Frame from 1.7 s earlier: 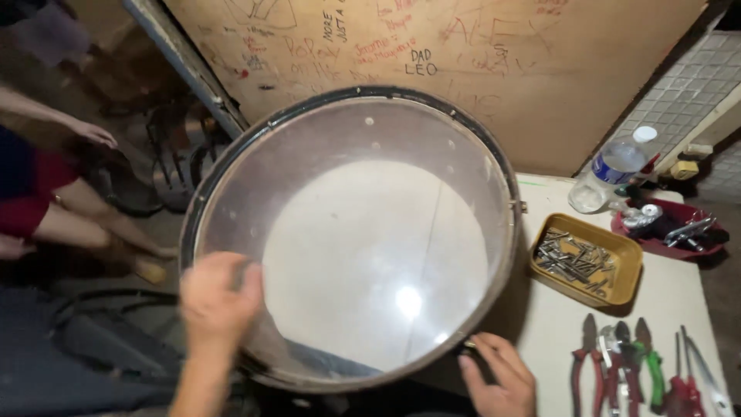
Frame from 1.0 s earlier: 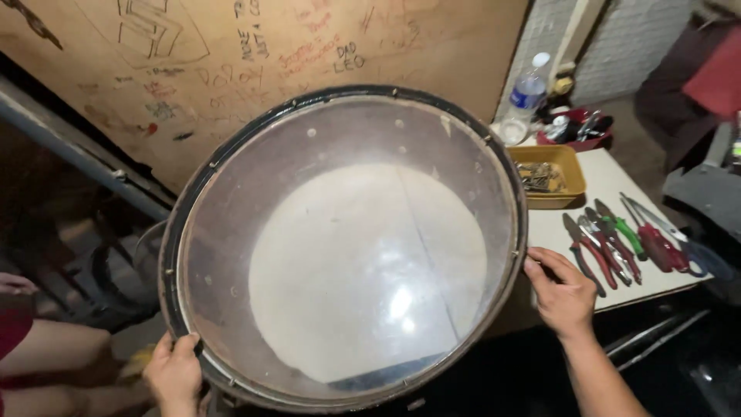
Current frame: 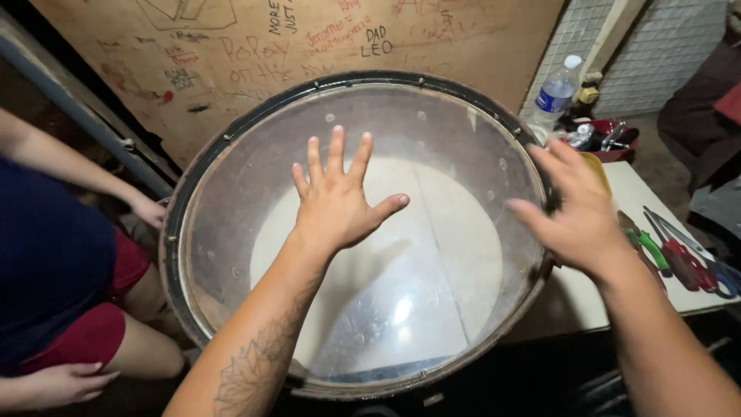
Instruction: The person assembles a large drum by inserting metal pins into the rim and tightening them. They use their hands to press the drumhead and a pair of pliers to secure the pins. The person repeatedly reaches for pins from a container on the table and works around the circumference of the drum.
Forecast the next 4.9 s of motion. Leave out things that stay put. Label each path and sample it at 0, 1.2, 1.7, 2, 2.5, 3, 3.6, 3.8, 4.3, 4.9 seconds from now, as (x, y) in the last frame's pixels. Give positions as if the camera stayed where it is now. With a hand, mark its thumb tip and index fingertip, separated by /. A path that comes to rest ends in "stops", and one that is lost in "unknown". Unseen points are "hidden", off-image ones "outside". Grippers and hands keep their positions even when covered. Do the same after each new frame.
left hand: (408, 200)/(367, 138) (384, 221)/(351, 172) (367, 200)/(336, 158) (373, 200)/(349, 157) (384, 217)/(365, 168) (489, 303)/(471, 241) (524, 323)/(515, 303) (520, 324)/(513, 303) (505, 330)/(505, 306) (501, 327)/(499, 310)
right hand: (514, 205)/(531, 149) (419, 228)/(412, 171) (404, 197)/(393, 145) (403, 203)/(392, 154) (441, 180)/(432, 148) (554, 259)/(547, 241) (544, 265)/(546, 255) (552, 261)/(547, 249) (549, 257)/(551, 253) (557, 256)/(553, 247)

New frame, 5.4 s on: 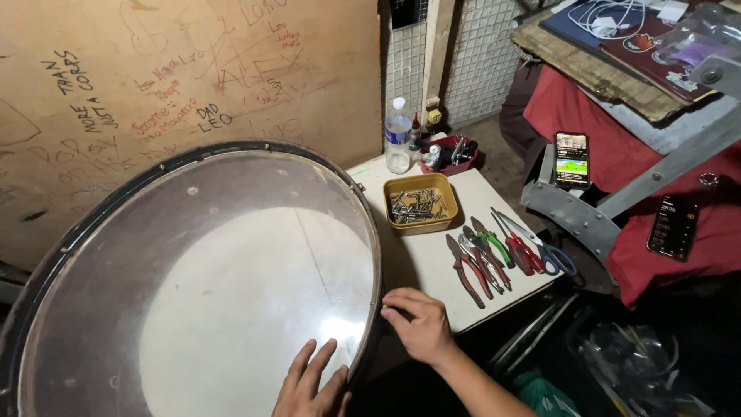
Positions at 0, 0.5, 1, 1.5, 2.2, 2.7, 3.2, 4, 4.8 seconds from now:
red-handled slip-joint pliers: (486, 256) (486, 256) (486, 256) (486, 256) (486, 256) (486, 256) (486, 256) (484, 237) (430, 320)
left hand: (346, 386)/(343, 371) (350, 401)/(342, 368) (364, 365)/(354, 362) (364, 361)/(355, 366) (347, 397)/(336, 386) outside/(320, 400) (396, 353)/(390, 343) (466, 332)/(453, 332) (360, 339)/(351, 342)
right hand: (383, 308)/(382, 302) (382, 309)/(382, 301) (390, 317)/(384, 311) (388, 316)/(387, 309) (385, 319)/(384, 302) (406, 337)/(406, 331) (468, 278)/(467, 272) (484, 260)/(484, 258) (458, 340)/(429, 333)

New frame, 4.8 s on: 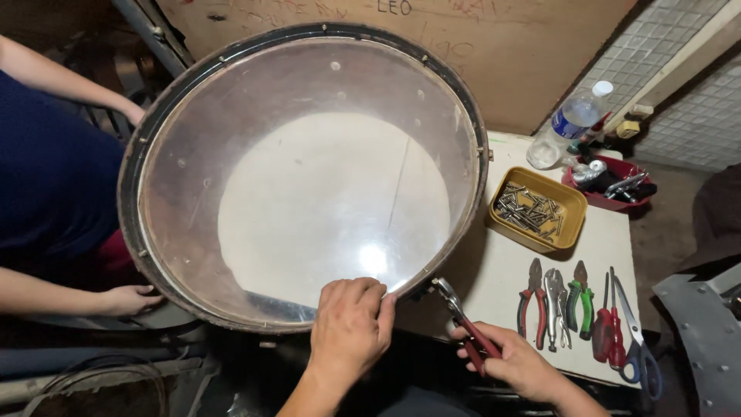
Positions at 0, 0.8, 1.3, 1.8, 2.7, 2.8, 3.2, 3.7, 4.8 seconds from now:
red-handled slip-joint pliers: (465, 324) (467, 318) (466, 315) (465, 314) (570, 310) stops
metal tension pin: (437, 281) (437, 282) (436, 284) (436, 283) (435, 282) (435, 282) (435, 274) (440, 276) (449, 269)
left hand: (394, 296)/(384, 291) (400, 299)/(387, 296) (400, 299)/(385, 304) (400, 300)/(387, 302) (386, 312)/(395, 290) (377, 317)/(387, 296) (355, 322)/(367, 304) (227, 241)/(200, 210) (146, 236)/(143, 226)
right hand: (479, 363)/(456, 334) (468, 338)/(482, 334) (469, 331)/(470, 340) (471, 339)/(464, 306) (457, 286)/(459, 266) (444, 285)/(447, 266) (429, 285)/(439, 274) (434, 284)/(443, 274) (439, 278)/(448, 272)

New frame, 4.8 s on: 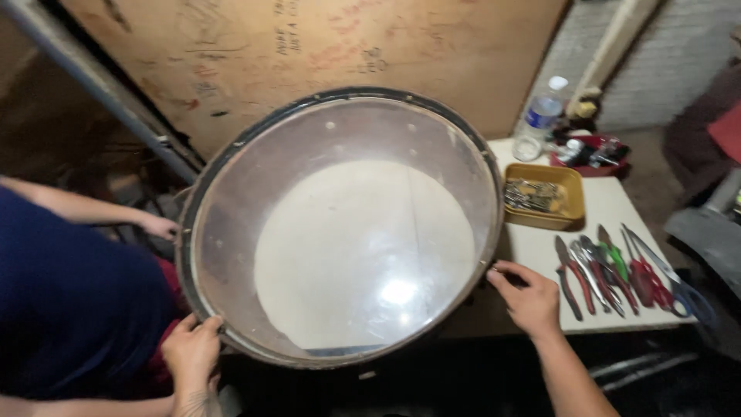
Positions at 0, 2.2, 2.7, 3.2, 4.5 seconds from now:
metal tension pin: (492, 268) (475, 270) (475, 270) (484, 268) (489, 263)
right hand: (493, 273)/(498, 265) outside outside (495, 281)/(495, 264) (497, 271)/(499, 261)

